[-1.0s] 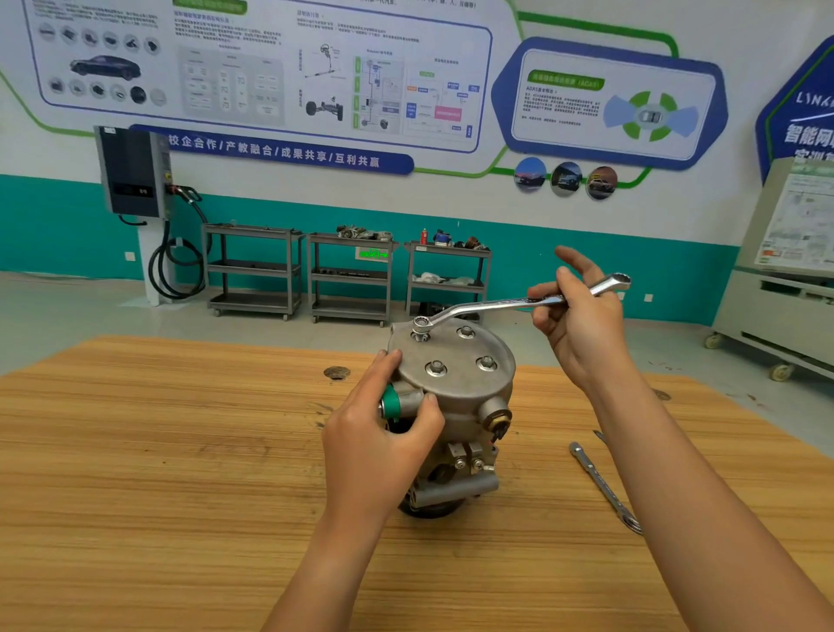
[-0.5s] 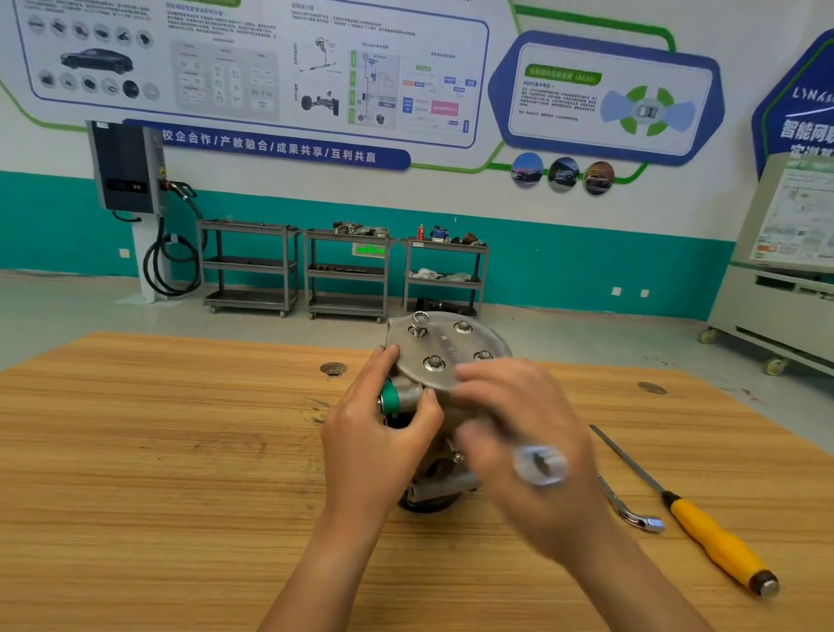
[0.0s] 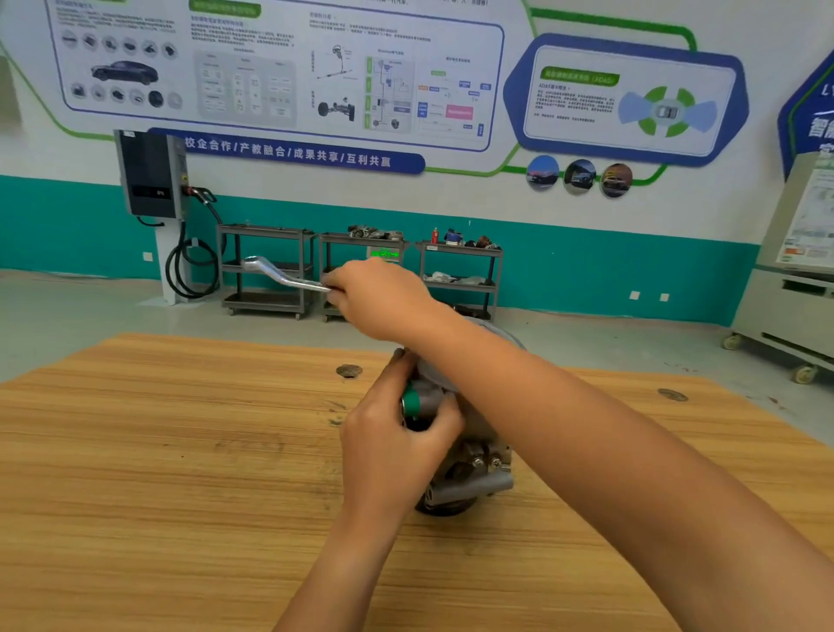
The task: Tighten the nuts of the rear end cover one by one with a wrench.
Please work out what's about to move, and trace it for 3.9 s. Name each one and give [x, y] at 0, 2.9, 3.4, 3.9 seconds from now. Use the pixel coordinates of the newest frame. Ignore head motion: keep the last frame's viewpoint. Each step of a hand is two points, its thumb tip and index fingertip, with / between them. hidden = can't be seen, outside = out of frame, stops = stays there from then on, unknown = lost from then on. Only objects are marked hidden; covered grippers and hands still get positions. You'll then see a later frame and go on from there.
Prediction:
silver offset ring wrench: [332, 289] [544, 361] [326, 349] [425, 279]
right hand: [334, 280]/[329, 284] [538, 353]/[533, 329] [254, 390]/[234, 334] [406, 286]/[406, 288]

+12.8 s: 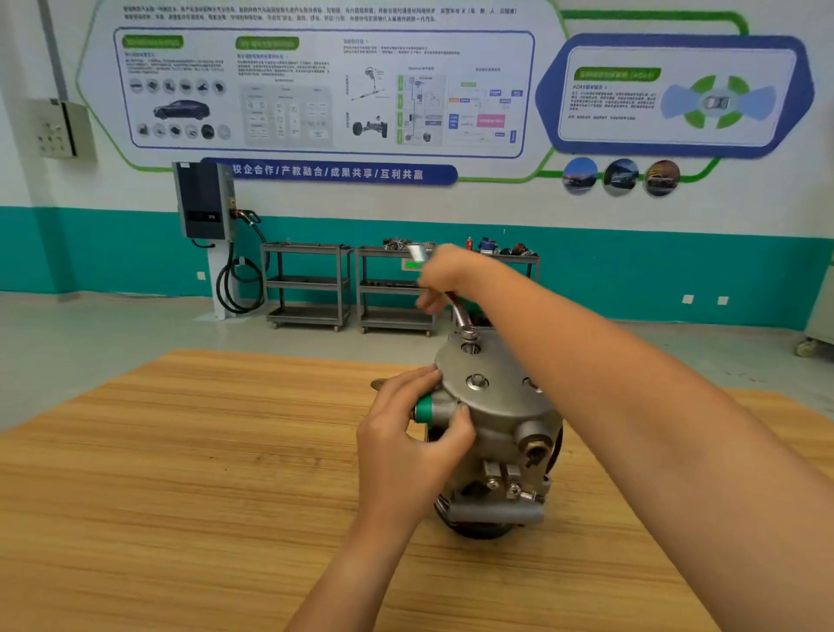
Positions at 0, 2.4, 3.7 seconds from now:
silver hex nut: [470, 343] [470, 344] [492, 341]
left hand: [463, 405]/[448, 365] [468, 409]/[450, 363] [492, 396]/[473, 353]
right hand: [418, 278]/[423, 275] [426, 299]/[430, 301] [406, 265]/[406, 270]

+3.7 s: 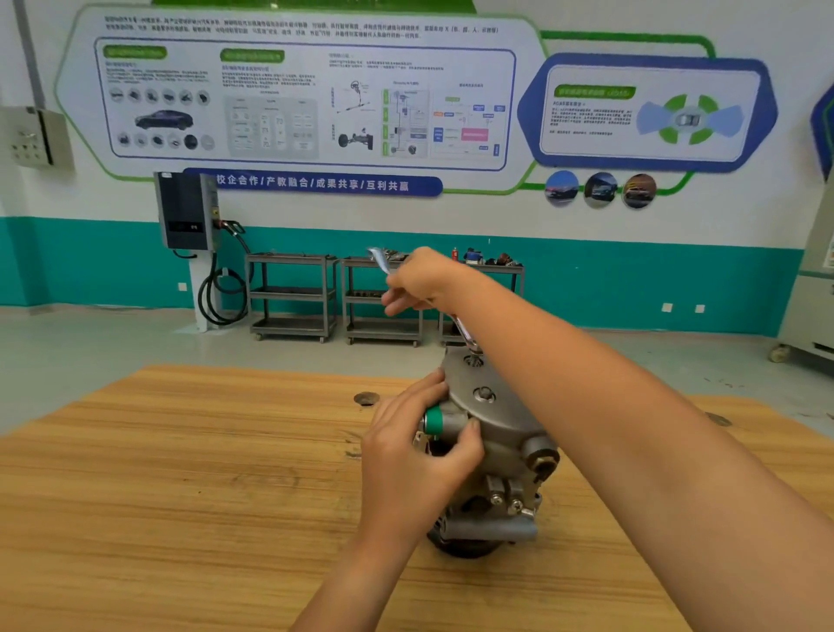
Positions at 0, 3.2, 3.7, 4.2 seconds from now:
silver offset ring wrench: [425, 297] [475, 305] [511, 422] [386, 311]
silver hex nut: [474, 356] [452, 356] [433, 365] [456, 359]
left hand: [474, 413]/[453, 371] [451, 430]/[431, 383] [423, 430]/[408, 388] [452, 419]/[432, 381]
right hand: [387, 280]/[388, 285] [472, 287]/[463, 281] [486, 410]/[476, 403] [358, 305]/[365, 314]

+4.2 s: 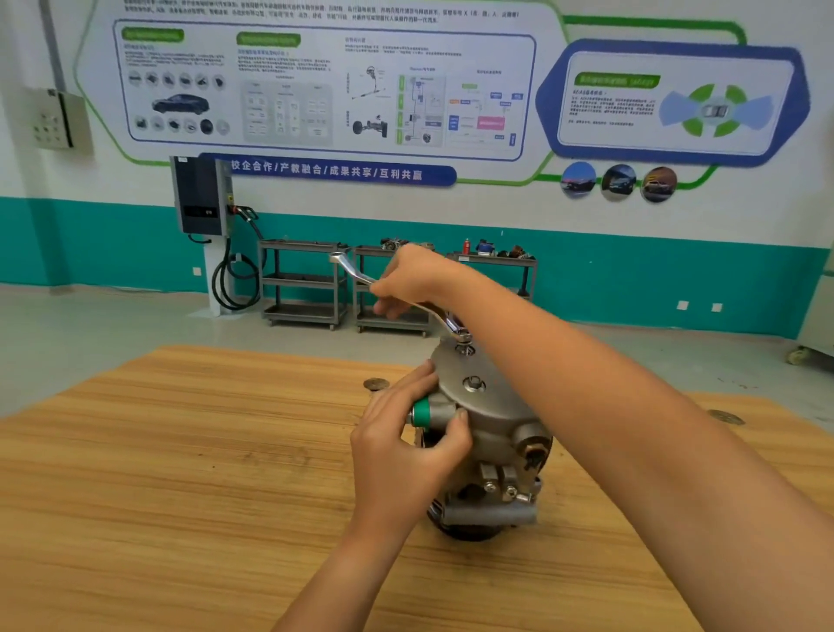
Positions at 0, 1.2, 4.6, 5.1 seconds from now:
silver offset ring wrench: [397, 296] [406, 291] [453, 291] [436, 290]
left hand: [460, 402]/[441, 364] [480, 409]/[454, 361] [468, 413]/[447, 364] unknown
right hand: [370, 289]/[376, 299] [388, 284]/[394, 296] [431, 279]/[435, 281] unknown

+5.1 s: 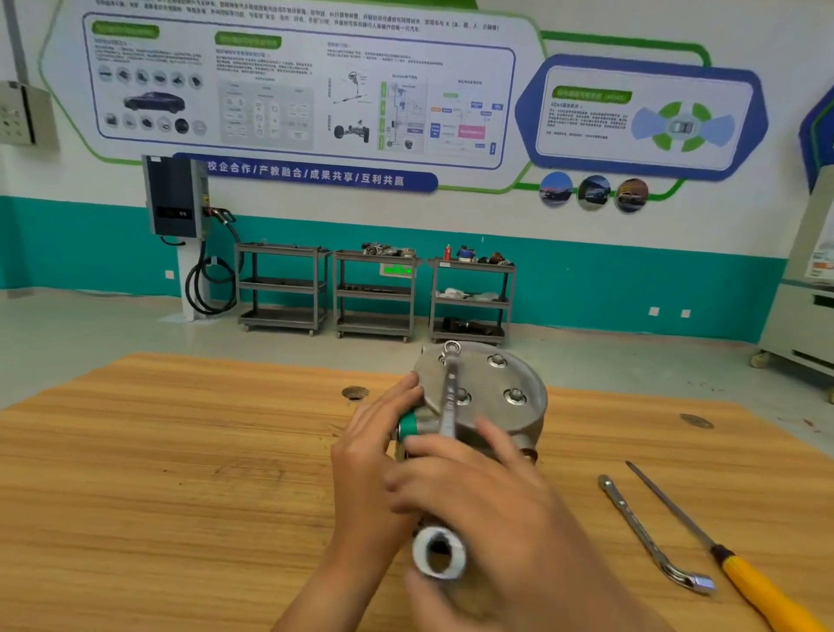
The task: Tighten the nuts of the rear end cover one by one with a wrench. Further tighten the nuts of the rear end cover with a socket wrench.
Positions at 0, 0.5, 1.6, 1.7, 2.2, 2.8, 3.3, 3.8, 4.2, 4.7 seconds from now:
silver offset ring wrench: [414, 298] [395, 299] [412, 303] [446, 305] [489, 303] [493, 299] [620, 414] [621, 543] [611, 541] [611, 541]
L-shaped socket wrench: [642, 537] [642, 537] [642, 537] [642, 537] [642, 537] [642, 537] [642, 537] [642, 537] [664, 537] [571, 304]

